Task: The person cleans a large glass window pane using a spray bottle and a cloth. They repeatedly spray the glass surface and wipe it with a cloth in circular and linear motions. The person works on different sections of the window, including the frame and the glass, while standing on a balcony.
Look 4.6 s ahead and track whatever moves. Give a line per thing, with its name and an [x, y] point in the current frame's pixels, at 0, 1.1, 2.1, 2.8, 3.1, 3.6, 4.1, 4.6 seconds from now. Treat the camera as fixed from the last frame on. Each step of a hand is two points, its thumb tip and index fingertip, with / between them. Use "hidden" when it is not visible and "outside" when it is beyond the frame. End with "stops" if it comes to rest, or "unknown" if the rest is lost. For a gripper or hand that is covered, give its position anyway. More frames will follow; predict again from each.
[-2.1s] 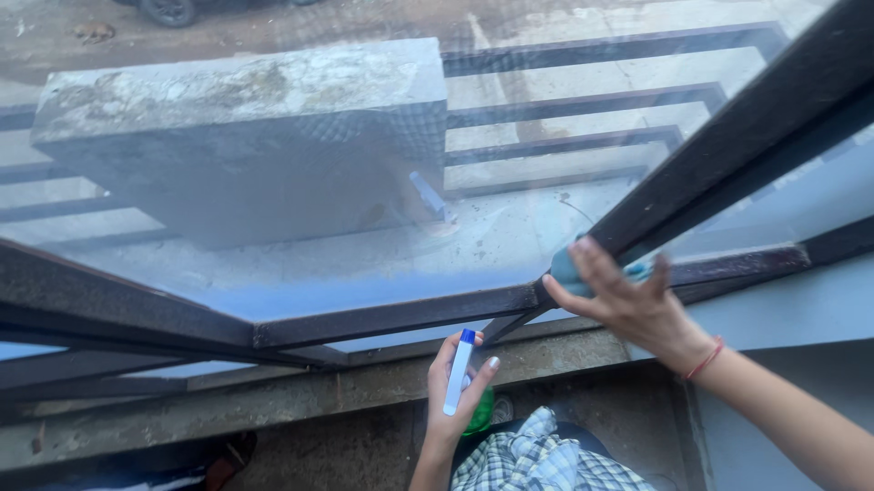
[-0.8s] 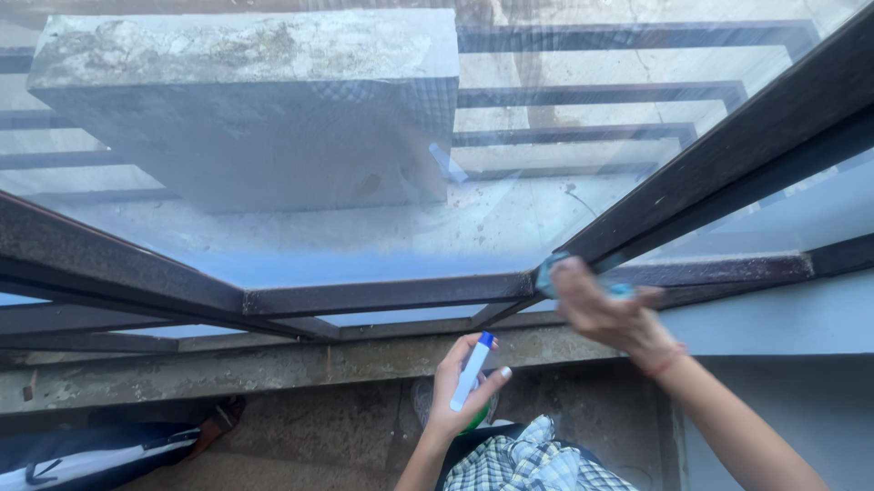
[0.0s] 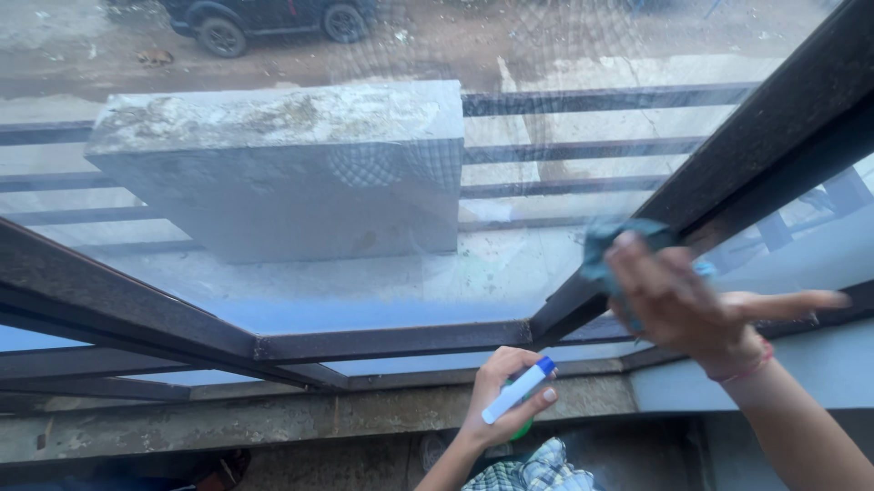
green spray bottle with white and blue nozzle: [512, 404] [504, 415] [485, 428] [472, 425] [477, 422] [453, 417] [438, 418] [412, 417]
teal cleaning cloth: [628, 259] [654, 232] [568, 374] [525, 338] [500, 336] [485, 338] [456, 337] [428, 340]
left hand: [557, 397]/[546, 374] [558, 400]/[547, 386] [539, 424]/[528, 403] [521, 409]/[509, 386] [520, 404]/[509, 382] [478, 379]/[463, 367] [461, 380]/[447, 365] [420, 376]/[406, 365]
right hand: [606, 303]/[614, 248] [610, 266]/[644, 228] [561, 362]/[560, 347] [527, 364]/[517, 338] [507, 370]/[493, 340] [493, 371]/[476, 342] [480, 372]/[448, 344] [448, 373]/[420, 343]

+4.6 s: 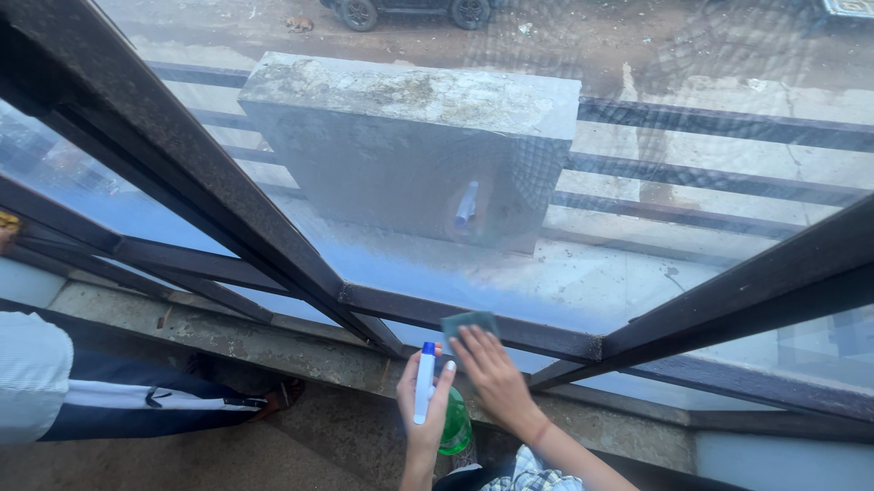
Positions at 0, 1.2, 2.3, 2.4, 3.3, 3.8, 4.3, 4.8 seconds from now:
green spray bottle with white and blue nozzle: [436, 401] [464, 408] [474, 410] [471, 408] [448, 412] [450, 412] [493, 424] [493, 408]
teal cleaning cloth: [470, 334] [505, 350] [526, 352] [521, 356] [508, 342] [510, 380] [582, 313] [563, 303]
left hand: [452, 365]/[442, 351] [490, 378]/[481, 360] [503, 387]/[495, 365] [498, 383]/[491, 362] [467, 379]/[459, 363] [475, 382]/[469, 365] [527, 407]/[523, 383] [527, 396]/[525, 375]
right hand: [482, 371]/[460, 335] [521, 378]/[501, 355] [519, 384]/[507, 354] [530, 387]/[512, 358] [500, 373]/[481, 345] [528, 363]/[508, 356] [544, 335]/[565, 303] [527, 328]/[539, 297]

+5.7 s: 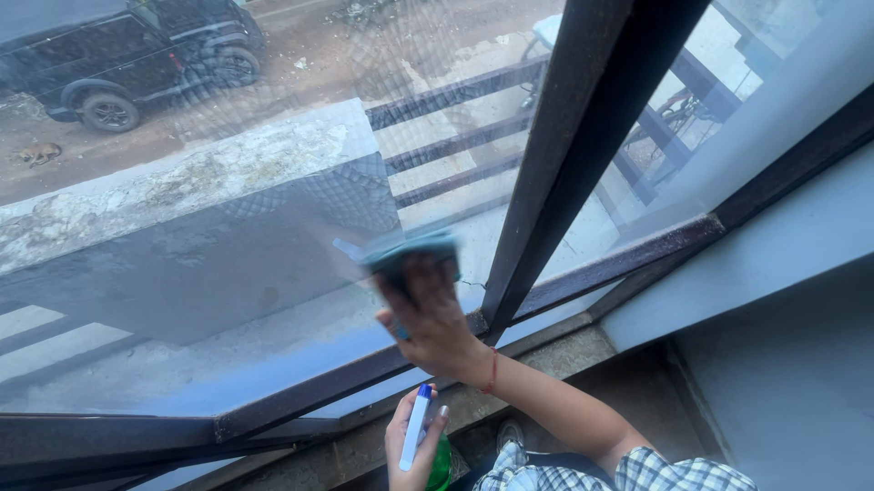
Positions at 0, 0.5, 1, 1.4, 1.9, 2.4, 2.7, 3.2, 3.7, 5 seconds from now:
teal cleaning cloth: [412, 262] [443, 244] [456, 267] [438, 310] [411, 311] [442, 286] [453, 317] [457, 322] [431, 315] [434, 326]
right hand: [386, 324]/[383, 288] [402, 314]/[403, 272] [421, 320]/[434, 276] [413, 347]/[409, 310] [404, 342]/[385, 321] [410, 333]/[415, 295] [421, 361]/[433, 317] [427, 358]/[442, 315] [416, 351]/[405, 321] [420, 363]/[411, 330]

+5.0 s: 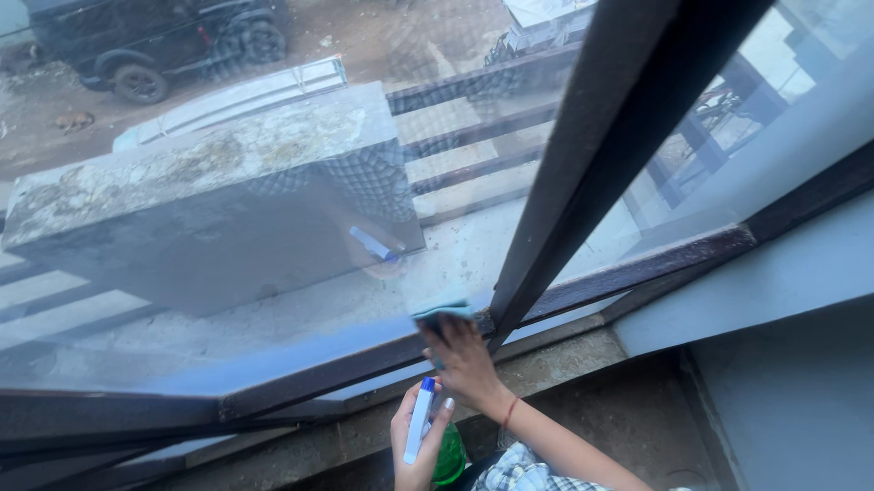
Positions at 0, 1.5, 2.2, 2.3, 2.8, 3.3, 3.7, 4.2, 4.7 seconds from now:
green spray bottle with white and blue nozzle: [429, 438] [430, 435] [425, 437] [424, 437] [423, 435] [436, 423] [448, 425] [433, 432] [424, 438]
teal cleaning cloth: [441, 319] [491, 301] [479, 307] [493, 293] [455, 323] [517, 221] [498, 236] [462, 313] [502, 175]
left hand: [452, 405]/[438, 382] [451, 400]/[440, 383] [447, 404]/[437, 388] [448, 404]/[438, 388] [445, 403]/[435, 383] [462, 394]/[452, 374] [476, 399]/[467, 378] [458, 404]/[448, 381] [446, 406]/[436, 386]
right hand: [424, 355]/[417, 322] [458, 338]/[475, 297] [448, 344]/[457, 303] [453, 329]/[469, 286] [437, 358]/[433, 322] [465, 282]/[482, 223] [433, 289]/[458, 250] [450, 343]/[440, 315] [422, 262]/[451, 206]

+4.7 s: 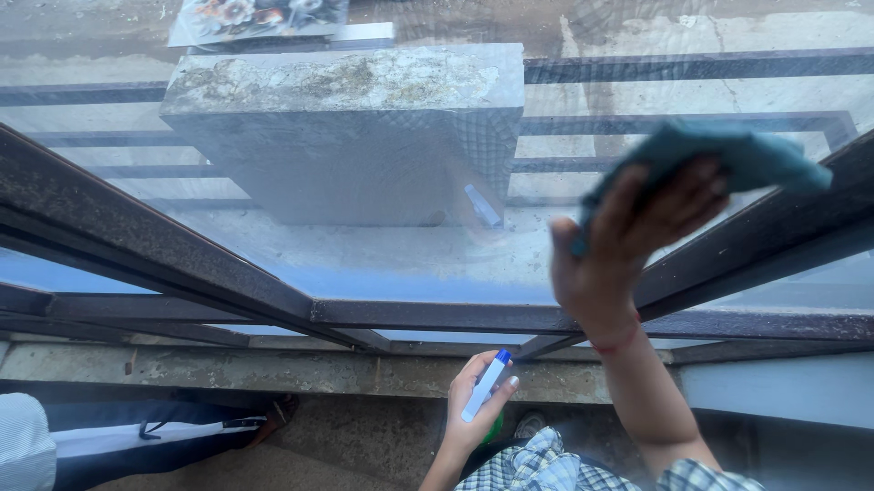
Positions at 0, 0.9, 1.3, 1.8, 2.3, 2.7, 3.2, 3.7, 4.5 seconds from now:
green spray bottle with white and blue nozzle: [483, 402] [475, 407] [458, 412] [455, 419] [460, 415] [479, 420] [466, 422] [471, 419] [494, 411]
teal cleaning cloth: [696, 166] [468, 268] [542, 258] [532, 232] [588, 189] [435, 119] [555, 276] [475, 300] [636, 413]
left hand: [515, 381]/[508, 359] [499, 376]/[489, 357] [480, 377]/[469, 362] [476, 383]/[466, 365] [484, 382]/[477, 365] [506, 393]/[498, 374] [493, 394]/[485, 373] [500, 392]/[494, 372] [524, 399]/[517, 378]
right hand: [558, 234]/[624, 184] [461, 296]/[447, 273] [491, 298]/[490, 266] [492, 265]/[496, 221] [521, 236]/[532, 193] [415, 212]/[407, 153] [525, 299]/[518, 277] [468, 327]/[450, 304] [684, 426]/[652, 394]

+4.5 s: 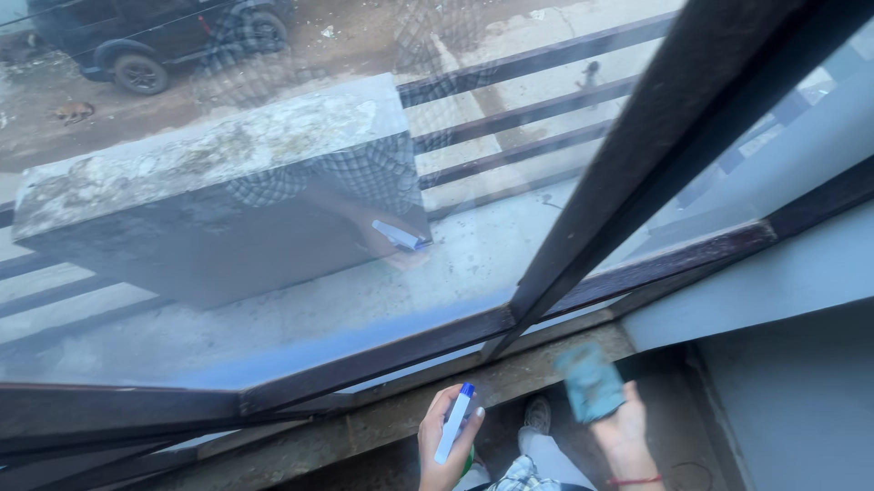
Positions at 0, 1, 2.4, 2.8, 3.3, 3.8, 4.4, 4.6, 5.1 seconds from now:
green spray bottle with white and blue nozzle: [456, 435] [552, 391] [575, 384] [574, 368] [570, 366] [559, 361] stops
teal cleaning cloth: [590, 381] [621, 250] [631, 250] [663, 238] [665, 235] [614, 241] [603, 246] [564, 268] [711, 216]
left hand: [481, 412]/[469, 393] [567, 365]/[551, 347] [591, 346]/[566, 329] [593, 332]/[551, 309] [583, 329]/[560, 310] [570, 326]/[558, 311] [564, 324]/[543, 300] stops
right hand: [631, 377]/[598, 358] [584, 287]/[589, 250] [606, 284]/[607, 253] [623, 274]/[644, 236] [616, 269]/[649, 232] [581, 287]/[602, 242] [574, 286]/[572, 255] [563, 302]/[543, 279] [670, 245]/[694, 210]

